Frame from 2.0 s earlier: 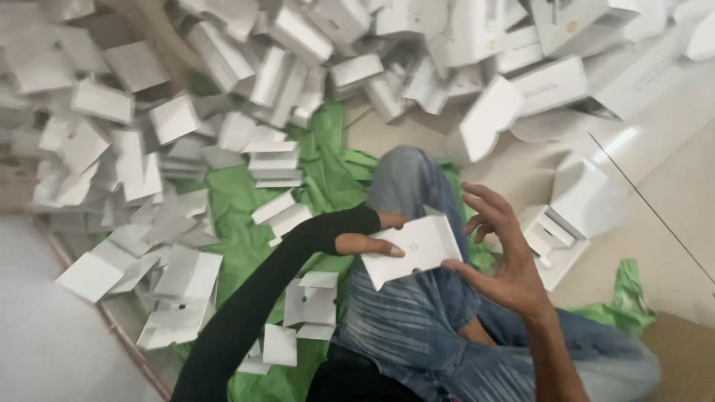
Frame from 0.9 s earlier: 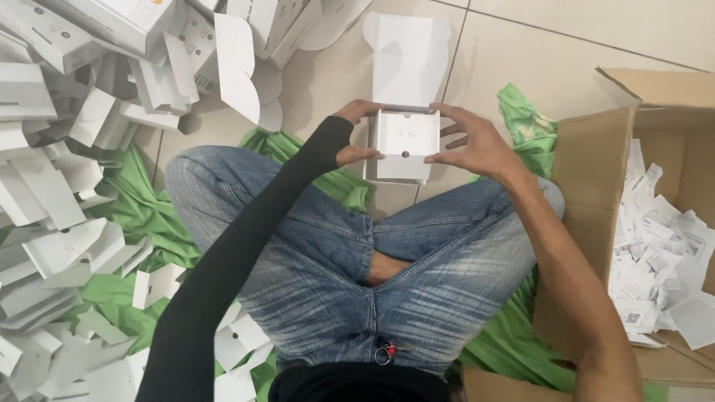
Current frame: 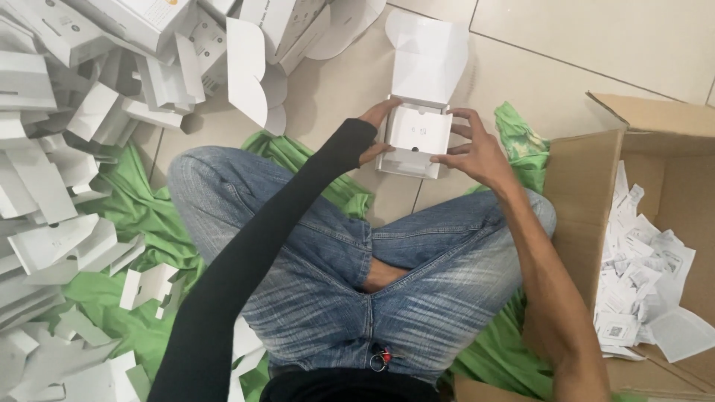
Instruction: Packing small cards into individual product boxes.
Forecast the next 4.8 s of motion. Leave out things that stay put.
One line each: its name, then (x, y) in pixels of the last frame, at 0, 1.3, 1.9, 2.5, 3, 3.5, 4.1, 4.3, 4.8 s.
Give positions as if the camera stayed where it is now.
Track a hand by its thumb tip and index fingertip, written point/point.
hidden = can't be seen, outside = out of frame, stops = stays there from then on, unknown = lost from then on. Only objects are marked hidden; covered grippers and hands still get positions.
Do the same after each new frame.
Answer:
white product box with hinged lid: (414, 140) (424, 125) (429, 123) (411, 145) (417, 148) (425, 120) (421, 123) (432, 132) outside
left hand: (390, 150)/(396, 96) (426, 73)/(411, 37) (393, 129)/(405, 70) (393, 146)/(371, 106) (387, 173)/(379, 150) (399, 139)/(394, 114) (397, 149)/(399, 102) (398, 174)/(407, 148) (423, 173)/(432, 112)
right hand: (431, 163)/(452, 111) (463, 74)/(474, 67) (452, 127)/(458, 89) (427, 154)/(454, 121) (423, 182)/(434, 168) (454, 143)/(466, 127) (432, 158)/(457, 125) (440, 190)/(450, 181) (414, 187)/(422, 145)

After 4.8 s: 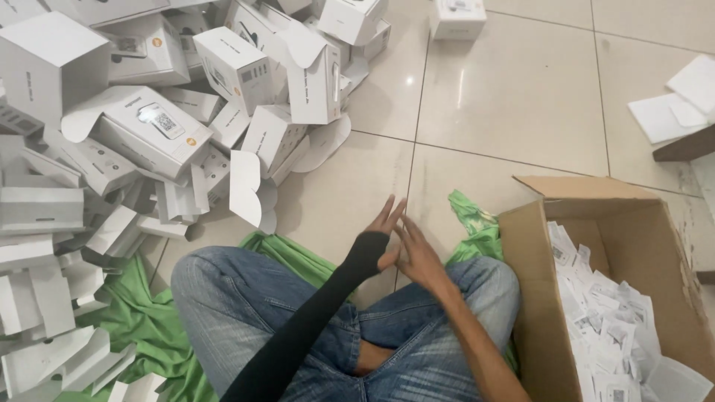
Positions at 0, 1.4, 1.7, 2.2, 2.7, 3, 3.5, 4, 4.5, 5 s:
white product box with hinged lid: (151, 132) (178, 180) (323, 189) (384, 222) (380, 220) (377, 199) (372, 214) (357, 223) stops
left hand: (398, 244)/(397, 196) (154, 213)/(125, 189) (282, 247)/(200, 222) (370, 187)/(372, 175) (367, 237)/(351, 214) (329, 163)/(350, 146) (362, 237)/(358, 213) (591, 278)/(616, 263) (545, 265)/(577, 235) (610, 296)/(600, 290)
right hand: (396, 259)/(396, 223) (190, 193)/(214, 146) (327, 222)/(322, 208) (410, 240)/(411, 226) (403, 259)/(418, 231) (457, 211)/(448, 178) (405, 247)/(415, 213) (640, 327)/(647, 312) (584, 361)/(605, 338) (644, 344)/(647, 336)

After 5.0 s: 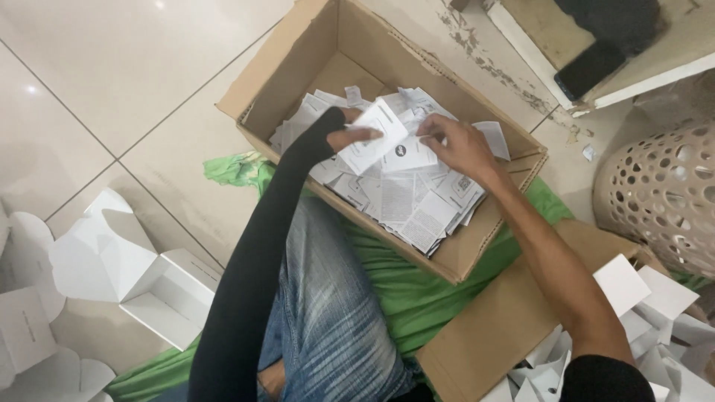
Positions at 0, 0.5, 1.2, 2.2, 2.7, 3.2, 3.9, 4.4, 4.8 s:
bunch of small printed cards: (382, 138) (382, 151) (371, 137) (176, 273) (137, 350) (134, 377) (134, 377) hidden hidden
folded white cardboard insert with slot: outside outside outside outside outside outside outside (166, 337) (179, 280)
left hand: (377, 138)/(374, 133) (377, 155)/(368, 137) (359, 129)/(363, 126) (198, 268)/(191, 261) (127, 344)/(101, 346) outside outside outside/(61, 391) (101, 339)/(85, 321)
right hand: (428, 145)/(427, 135) (427, 149)/(420, 140) (397, 134)/(395, 113) (180, 295)/(163, 271) (103, 370)/(71, 364) outside outside outside/(55, 388) (139, 308)/(127, 285)

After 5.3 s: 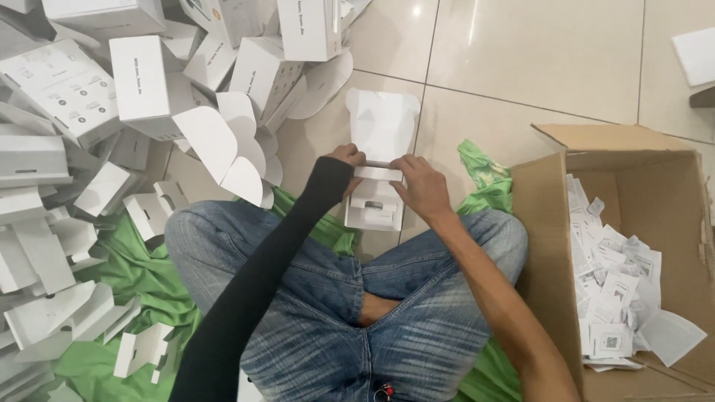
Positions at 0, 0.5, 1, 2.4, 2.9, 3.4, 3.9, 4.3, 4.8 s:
white product box with hinged lid: (375, 195) (375, 195) (375, 195) (375, 195) (375, 195) (375, 195) (375, 195) (375, 195) (398, 186)
folded white cardboard insert with slot: (375, 195) (382, 183) (388, 172) (388, 172) (388, 172) hidden hidden hidden hidden
white cardboard insert with round holes: hidden hidden hidden (140, 332) (327, 248) (410, 182) (402, 175) (402, 175) (399, 183)
left hand: (363, 183)/(361, 167) (280, 204)/(271, 186) (92, 385)/(58, 384) (91, 354)/(106, 318) (300, 232)/(317, 217) (377, 195)/(380, 149) (375, 187)/(377, 147) (374, 187)/(379, 149) (394, 142)/(369, 114)
right hand: (390, 186)/(391, 169) (281, 176)/(276, 169) (100, 340)/(60, 317) (178, 308)/(157, 279) (369, 283)/(367, 213) (440, 201)/(446, 147) (425, 194)/(428, 150) (422, 195)/(425, 151) (416, 142)/(435, 124)

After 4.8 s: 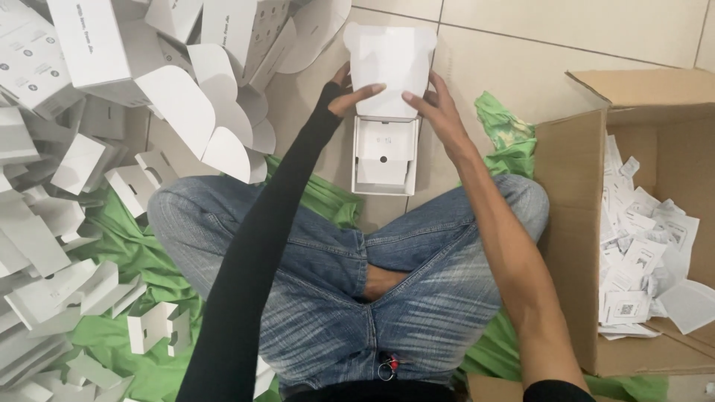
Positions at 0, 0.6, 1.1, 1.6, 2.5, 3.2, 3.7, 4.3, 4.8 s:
white product box with hinged lid: (385, 147) (393, 136) (391, 139) (375, 151) (398, 111) (426, 67) outside outside hidden
white product box with hinged lid: outside outside outside outside outside outside outside (354, 153) (389, 152)
left hand: (378, 97)/(349, 61) (355, 135)/(366, 82) (326, 112)/(332, 86) (359, 183)/(337, 146) (385, 115)/(360, 78) (402, 152)/(405, 115) outside (363, 110)/(376, 74) (371, 163)/(340, 129)
right hand: (405, 98)/(428, 72) (418, 137)/(424, 99) (455, 129)/(443, 113) (394, 192)/(407, 159) (416, 116)/(438, 85) (404, 157)/(409, 119) outside (378, 149)/(405, 82) (417, 150)/(434, 122)

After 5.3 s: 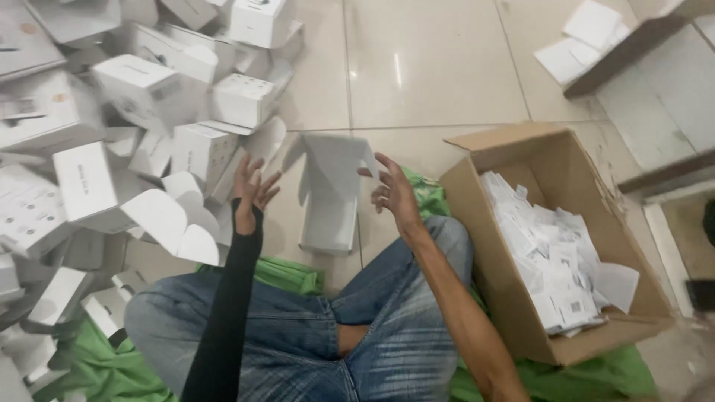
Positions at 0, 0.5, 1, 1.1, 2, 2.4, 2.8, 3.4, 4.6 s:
white product box with hinged lid: (330, 207) (350, 228) (316, 224) stops
bunch of small printed cards: hidden hidden hidden hidden (556, 215) (519, 244) (512, 237) (503, 234) (323, 230)
left hand: (253, 184)/(246, 157) (324, 236)/(325, 216) (531, 206)/(547, 193) (528, 207)/(539, 191) (499, 208)/(505, 195) (503, 229)/(515, 198) (498, 230)/(515, 189) (496, 229)/(497, 215) (300, 215)/(301, 217)
right hand: (394, 167)/(378, 154) (377, 235)/(374, 211) (503, 248)/(525, 213) (509, 244)/(523, 221) (566, 230)/(562, 222) (554, 261)/(538, 261) (522, 240)/(536, 235) (547, 214)/(548, 201) (348, 251)/(348, 243)

